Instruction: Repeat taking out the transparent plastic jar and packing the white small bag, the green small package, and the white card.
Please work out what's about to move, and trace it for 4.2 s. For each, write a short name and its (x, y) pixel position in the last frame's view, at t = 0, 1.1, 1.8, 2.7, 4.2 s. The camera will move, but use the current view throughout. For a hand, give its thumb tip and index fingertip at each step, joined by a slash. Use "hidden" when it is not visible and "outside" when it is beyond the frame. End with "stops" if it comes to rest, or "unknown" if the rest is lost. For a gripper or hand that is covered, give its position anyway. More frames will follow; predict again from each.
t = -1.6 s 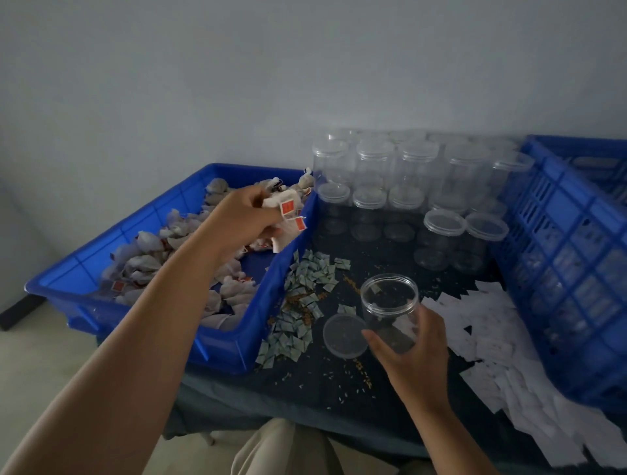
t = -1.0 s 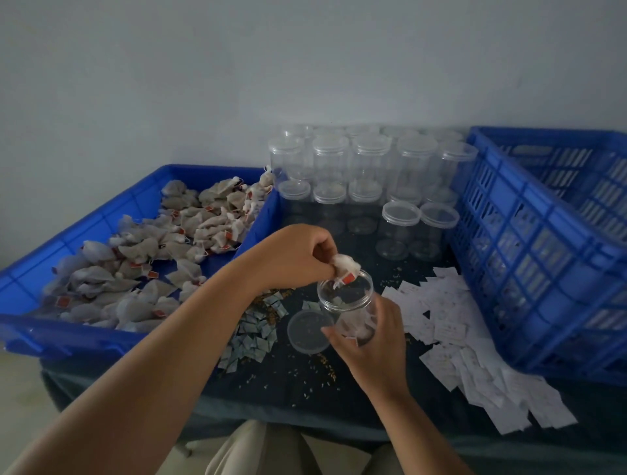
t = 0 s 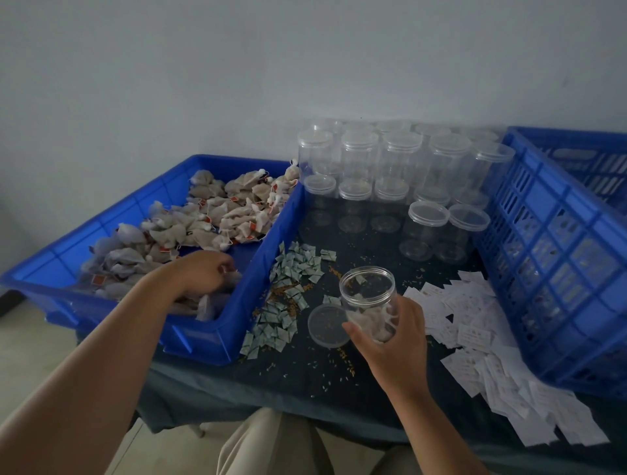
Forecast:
transparent plastic jar: (370, 305) (365, 307) (371, 304) (370, 304) (448, 332)
bunch of small white bags: (225, 281) (370, 250) (376, 243) (371, 307) (450, 331)
left hand: (233, 278)/(231, 276) (377, 227)/(361, 221) (386, 249)/(365, 244) (294, 299)/(310, 290) (401, 322)/(390, 307)
right hand: (349, 326)/(380, 301) (346, 328)/(378, 296) (351, 327)/(383, 299) (350, 327)/(381, 303) (422, 345)/(456, 332)

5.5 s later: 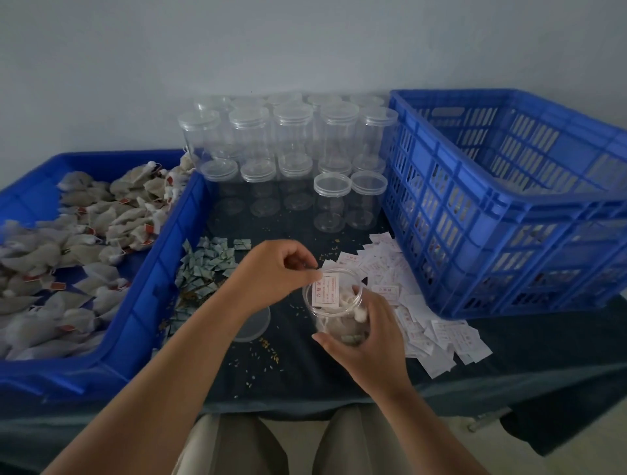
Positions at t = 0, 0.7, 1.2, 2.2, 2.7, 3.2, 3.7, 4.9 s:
transparent plastic jar: (338, 309) (335, 309) (326, 314) (359, 316) (341, 327) (320, 339) (320, 337) hidden
clear round jar lid: (250, 322) (250, 318) (267, 284) (359, 309) (354, 309) (349, 310) (344, 310) hidden
bunch of small white bags: (343, 320) (336, 311) (328, 313) hidden hidden hidden hidden hidden
white printed card: (325, 291) (341, 326) (335, 329) hidden hidden hidden hidden hidden
left hand: (322, 276)/(316, 266) (260, 312)/(239, 292) (279, 269)/(269, 281) (389, 336)/(383, 297) (387, 286)/(347, 268) (399, 332)/(397, 308) (373, 339)/(377, 304) (368, 302)/(355, 289)
right hand: (317, 335)/(349, 292) (314, 341)/(348, 293) (308, 346)/(336, 300) (311, 342)/(344, 298) (309, 347)/(325, 329) (305, 342)/(327, 304) (303, 347)/(328, 306) (317, 349)/(324, 325)

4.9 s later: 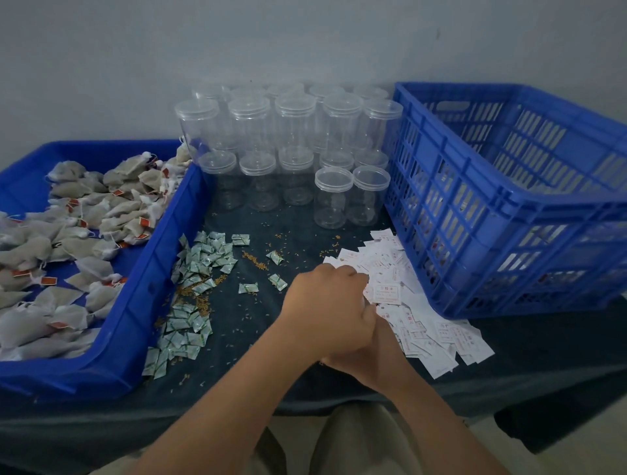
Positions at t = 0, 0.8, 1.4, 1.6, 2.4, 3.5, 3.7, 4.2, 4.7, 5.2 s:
transparent plastic jar: hidden (331, 330) (592, 107) (556, 130) (481, 155) hidden hidden hidden hidden hidden
clear round jar lid: hidden hidden outside (584, 87) (488, 140) hidden hidden hidden hidden hidden
bunch of small white bags: hidden hidden (556, 123) (543, 146) hidden hidden hidden hidden hidden hidden
transparent plastic jar: (332, 200) (332, 200) (332, 200) (332, 200) (332, 200) (332, 200) (332, 200) (322, 205) (301, 273) (303, 287)
clear round jar lid: (334, 178) (334, 178) (334, 178) (334, 178) (334, 178) (334, 178) (334, 178) (322, 182) (303, 249) (296, 266)
left hand: (371, 301)/(358, 288) (374, 241)/(373, 248) (549, 208)/(521, 182) (569, 194)/(505, 205) (530, 172)/(509, 204) (382, 200)/(390, 206) (303, 242)/(300, 252) (286, 258)/(276, 279) (264, 260)/(276, 276) (268, 216)/(272, 236)
right hand: (318, 349)/(326, 324) (317, 329)/(319, 270) (575, 96)/outside (540, 103)/(599, 80) (486, 167)/(497, 120) (374, 185)/(366, 171) (337, 227)/(351, 197) (306, 199)/(323, 177) (288, 277)/(313, 206) (277, 309)/(307, 257)

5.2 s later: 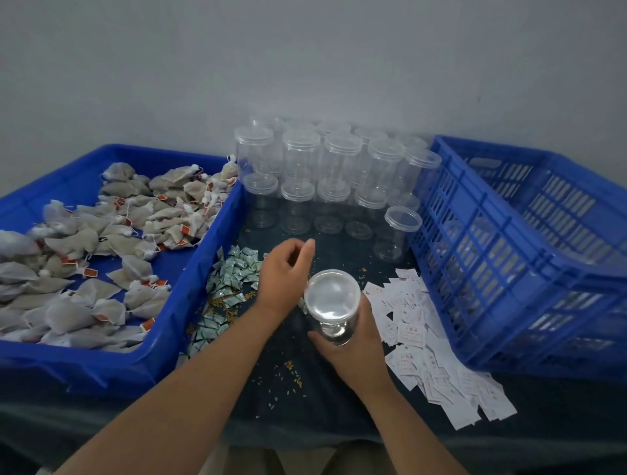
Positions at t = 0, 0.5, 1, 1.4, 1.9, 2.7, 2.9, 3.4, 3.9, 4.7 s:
transparent plastic jar: (334, 315) (349, 319) (361, 315) (326, 327) (323, 338) (325, 331) (341, 309) (338, 310) (333, 312) (326, 315)
clear round jar lid: (332, 294) (350, 291) (360, 302) (325, 298) (324, 312) (324, 294) (285, 285) (273, 317) stops
bunch of small white bags: hidden hidden hidden hidden hidden hidden hidden hidden (155, 299) (187, 221)
left hand: (313, 242)/(312, 262) (357, 259)/(358, 285) (375, 334)/(341, 252) (358, 331)/(304, 292) (361, 341)/(309, 286) (341, 301)/(325, 280) (277, 276)/(285, 265) (282, 269)/(275, 254) (154, 313)/(174, 292) (187, 198)/(194, 207)
right hand: (309, 334)/(343, 287) (314, 328)/(345, 296) (341, 319)/(346, 310) (298, 343)/(328, 301) (295, 351)/(324, 301) (294, 350)/(324, 307) (311, 336)/(352, 293) (308, 336)/(350, 290) (304, 342)/(340, 295) (302, 343)/(336, 295)

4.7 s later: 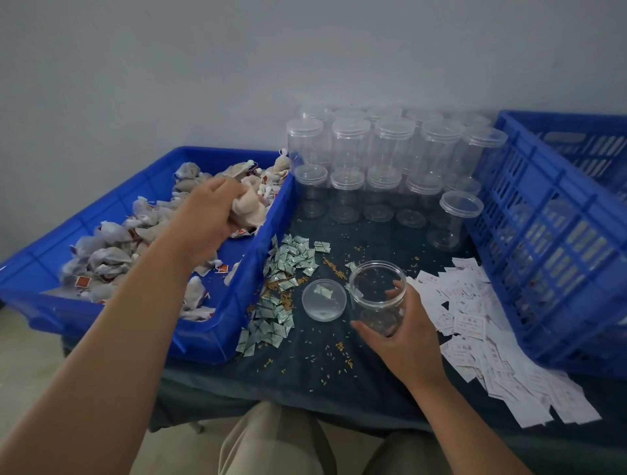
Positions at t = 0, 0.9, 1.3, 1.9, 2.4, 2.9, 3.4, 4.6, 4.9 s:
bunch of small white bags: (247, 209) (380, 253) (380, 291) (377, 305) (374, 307) (375, 307) (385, 320) hidden hidden
bunch of small white bags: hidden hidden hidden (198, 293) (221, 261) (359, 252) (375, 274) (377, 307) (379, 306)
left hand: (247, 187)/(252, 196) (394, 241)/(381, 244) (379, 275)/(384, 271) (203, 317)/(194, 302) (234, 249)/(231, 253) (357, 235)/(365, 235) (369, 244)/(384, 239) (207, 311)/(216, 315) (212, 301)/(204, 310)

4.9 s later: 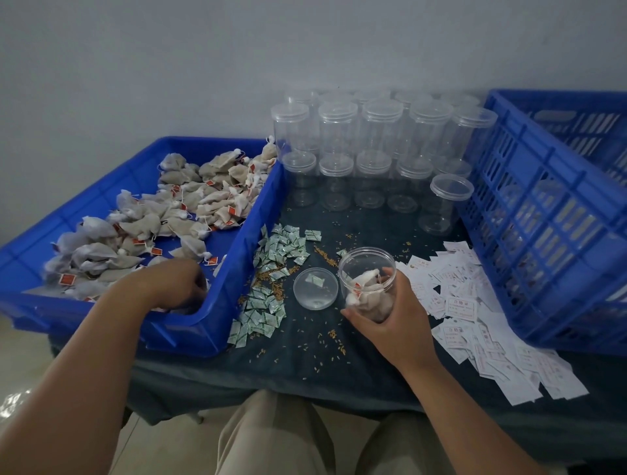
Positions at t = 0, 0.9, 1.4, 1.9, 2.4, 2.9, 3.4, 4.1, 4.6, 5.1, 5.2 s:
transparent plastic jar: (367, 284) (369, 285) (370, 284) (368, 286) (371, 288) (374, 284) (372, 284) (401, 290) (457, 292) (446, 294) (439, 296)
bunch of small white bags: (201, 292) (239, 224) (201, 248) (339, 231) (370, 250) (375, 288) (374, 290) (403, 296) (459, 296) (449, 299) (441, 301)
small green packet: hidden hidden hidden hidden hidden hidden (282, 298) (401, 291) hidden hidden hidden
white printed card: hidden hidden hidden hidden hidden hidden hidden hidden (403, 276) (399, 225) (421, 232)
left hand: (201, 294)/(193, 304) (232, 197)/(232, 200) (209, 229)/(206, 234) (338, 224)/(330, 221) (367, 183)/(378, 213) (319, 224)/(333, 235) (266, 303)/(272, 303) (368, 222)/(371, 238) (405, 298)/(403, 284) (402, 232)/(393, 247) (436, 243)/(429, 245)
right hand: (342, 313)/(374, 273) (343, 312)/(376, 273) (344, 310)/(378, 273) (342, 313)/(375, 272) (344, 312)/(379, 272) (348, 310)/(384, 272) (348, 312)/(382, 271) (373, 319)/(411, 268) (430, 306)/(462, 285) (413, 310)/(457, 280) (406, 315)/(450, 278)

